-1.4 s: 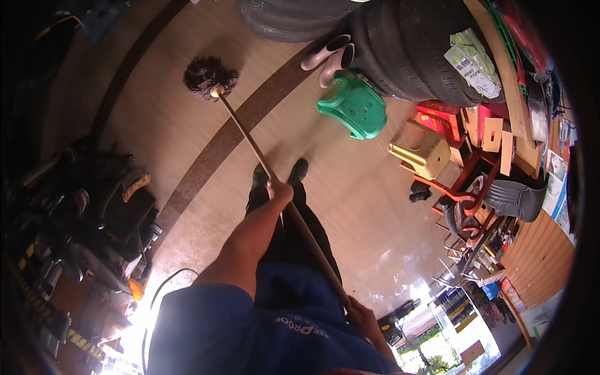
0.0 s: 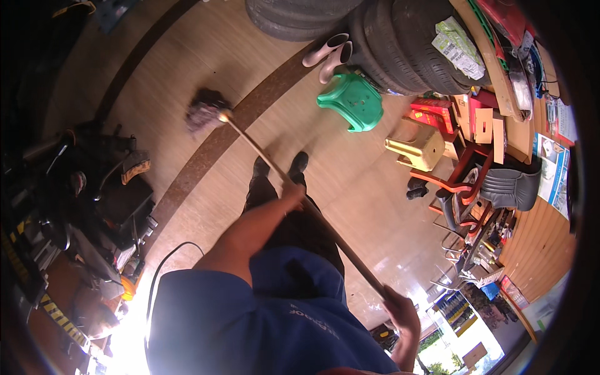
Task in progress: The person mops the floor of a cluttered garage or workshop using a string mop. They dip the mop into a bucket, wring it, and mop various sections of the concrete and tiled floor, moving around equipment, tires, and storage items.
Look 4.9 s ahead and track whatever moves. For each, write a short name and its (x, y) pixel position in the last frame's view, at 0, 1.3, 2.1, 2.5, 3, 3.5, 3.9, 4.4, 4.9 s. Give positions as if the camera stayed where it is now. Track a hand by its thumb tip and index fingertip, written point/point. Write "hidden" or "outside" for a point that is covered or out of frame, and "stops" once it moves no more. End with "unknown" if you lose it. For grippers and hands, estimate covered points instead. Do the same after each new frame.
string mop with wooden handle: (266, 159) (367, 220) (388, 180) (405, 145) (391, 157) (400, 158) (389, 157) (381, 150) (359, 175)
green plastic stool: (352, 102) (352, 102) (352, 102) (354, 98) (353, 99) (356, 101) (356, 100) (311, 127) (278, 136)
left hand: (299, 183)/(290, 187) (372, 250)/(360, 242) (303, 148)/(293, 140) (349, 108)/(346, 100) (343, 109)/(345, 101) (343, 112)/(345, 104) (343, 111)/(348, 103) (302, 146)/(298, 137) (275, 145)/(264, 140)
right hand: (382, 302)/(385, 287) (400, 340)/(402, 329) (379, 224)/(381, 218) (398, 162)/(400, 160) (384, 190)/(386, 186) (407, 138)/(408, 136) (382, 189)/(386, 184) (388, 197)/(389, 187) (367, 232)/(364, 225)

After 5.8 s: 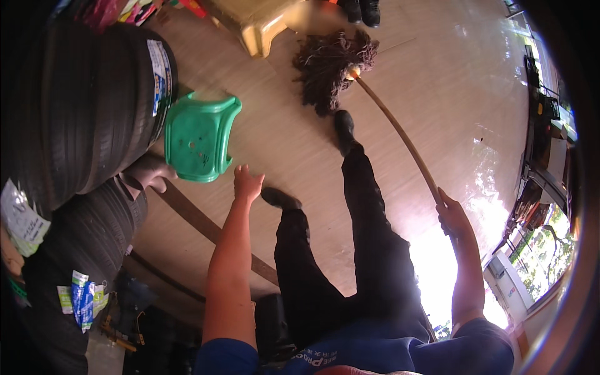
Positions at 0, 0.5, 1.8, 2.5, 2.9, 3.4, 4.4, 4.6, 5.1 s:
string mop with wooden handle: (396, 124) (406, 104) (309, 73) (367, 42) (375, 95) (448, 128) (432, 97) (412, 48) outside
yellow plastic stool: (258, 21) (257, 13) (259, 143) (262, 138) (247, 100) (277, 24) stops
pair of black shoes: (361, 11) (361, 11) (361, 11) (361, 11) (361, 11) (361, 11) (347, 7) (361, 24) (389, 47)
left hand: (261, 173)/(245, 162) (275, 11)/outside (286, 178)/(255, 153) (284, 176)/(254, 151) (254, 138)/(223, 108) (314, 87)/(301, 61) (352, 15)/(341, 5) (364, 33)/(356, 26) (407, 74)/(400, 67)
right hand: (440, 209)/(439, 192) (467, 180)/(461, 165) (375, 138)/(365, 114) (382, 73)/(379, 58) (424, 179)/(418, 161) (459, 196)/(457, 185) (462, 144)/(457, 134) (444, 96)/(441, 81) outside

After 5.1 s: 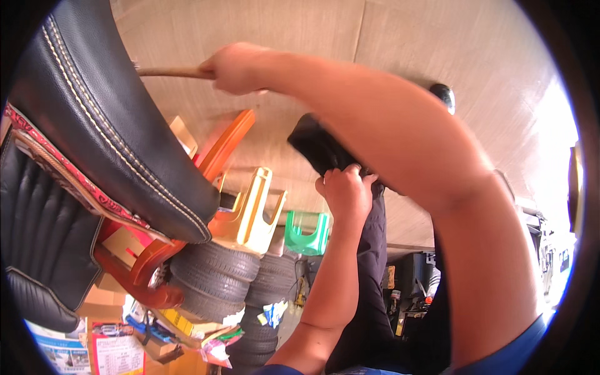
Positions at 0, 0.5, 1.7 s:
string mop with wooden handle: (183, 72) (342, 27) hidden
pair of black shoes: (323, 148) (359, 148) (223, 76)
left hand: (370, 177)/(356, 172) (378, 176)/(361, 169) (305, 138)/(272, 129)
right hand: (224, 85)/(207, 76) (473, 164)/(468, 128) unknown

